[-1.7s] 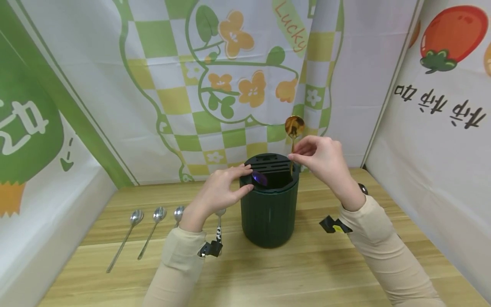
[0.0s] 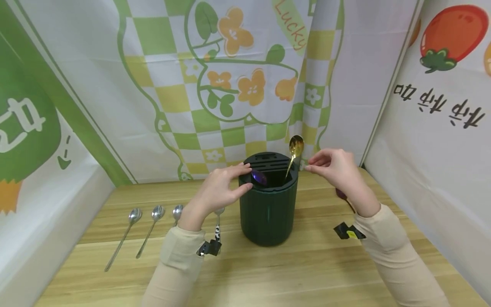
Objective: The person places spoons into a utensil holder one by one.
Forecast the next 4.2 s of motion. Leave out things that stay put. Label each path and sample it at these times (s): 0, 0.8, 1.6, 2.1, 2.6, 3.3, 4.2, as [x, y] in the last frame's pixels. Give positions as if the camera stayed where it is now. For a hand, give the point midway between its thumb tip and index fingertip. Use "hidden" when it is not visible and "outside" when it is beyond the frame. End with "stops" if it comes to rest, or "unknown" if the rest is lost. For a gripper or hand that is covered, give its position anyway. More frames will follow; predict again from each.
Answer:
dark magenta spoon: [349, 204] [349, 204] [349, 204] [349, 204] [349, 204] [349, 204] [352, 215]
right hand: [299, 165] [322, 181] [334, 196] [339, 199] [338, 202] [343, 205] [340, 207]

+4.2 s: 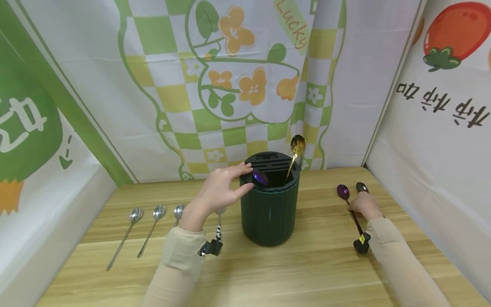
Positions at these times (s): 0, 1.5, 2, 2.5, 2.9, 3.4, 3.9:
dark magenta spoon: [354, 216] [352, 213] [349, 209] [346, 206] [344, 201] [342, 197] [340, 192]
right hand: [342, 207] [340, 205] [336, 200] [333, 196] [332, 192] [331, 188] [329, 183]

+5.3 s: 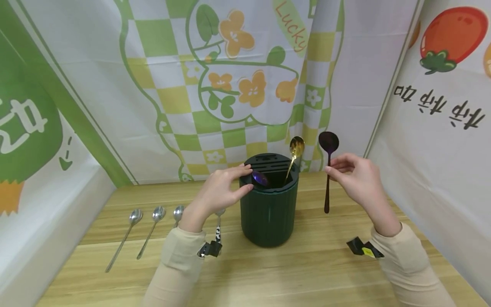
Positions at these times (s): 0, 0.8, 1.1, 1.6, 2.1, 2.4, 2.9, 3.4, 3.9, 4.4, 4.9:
dark magenta spoon: [328, 172] [320, 157] [317, 151] [311, 142] [301, 136] [296, 136] [289, 143] [286, 148] [284, 152] [282, 154] [279, 157]
right hand: [319, 167] [312, 153] [309, 147] [302, 139] [293, 133] [288, 133] [282, 137] [279, 144] [276, 152] [273, 157] [272, 162]

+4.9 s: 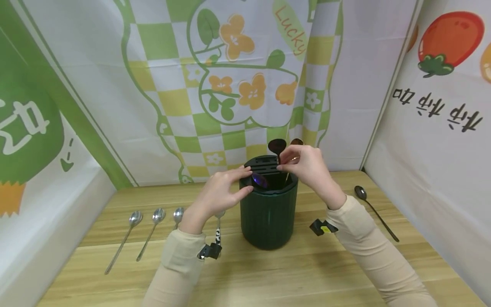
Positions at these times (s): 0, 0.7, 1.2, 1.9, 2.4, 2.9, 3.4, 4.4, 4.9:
dark magenta spoon: [278, 159] [267, 172] stops
right hand: [271, 164] [281, 165] [309, 164] [330, 172] [345, 182] [353, 190] [357, 195] [360, 205] [362, 206]

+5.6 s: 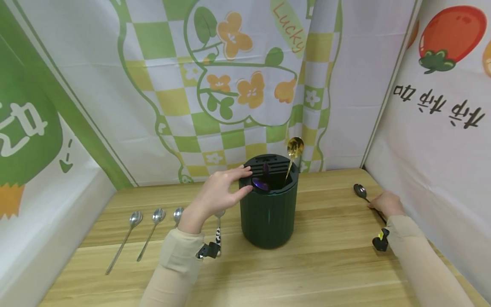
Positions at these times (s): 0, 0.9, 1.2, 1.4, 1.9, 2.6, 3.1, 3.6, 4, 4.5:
black spoon: [377, 211] [373, 212] [372, 212] [369, 211] [364, 207] [354, 201] [348, 195] [339, 190] [333, 187] [327, 184]
right hand: [361, 205] [357, 206] [356, 205] [355, 205] [349, 199] [342, 191] [337, 186] [331, 180] [327, 178] [321, 173]

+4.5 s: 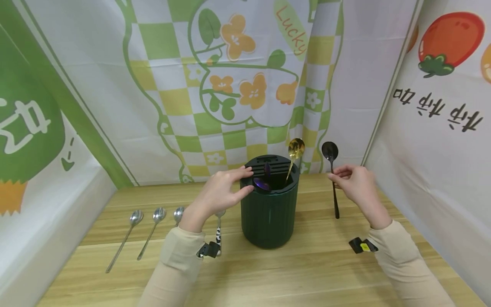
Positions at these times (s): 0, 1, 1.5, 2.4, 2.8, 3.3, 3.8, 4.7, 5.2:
black spoon: [333, 180] [318, 169] [312, 162] [304, 149] [300, 140] [295, 137] [287, 145] [286, 153] [284, 155]
right hand: [322, 174] [307, 165] [302, 159] [295, 146] [291, 138] [286, 135] [280, 141] [278, 153] [275, 158]

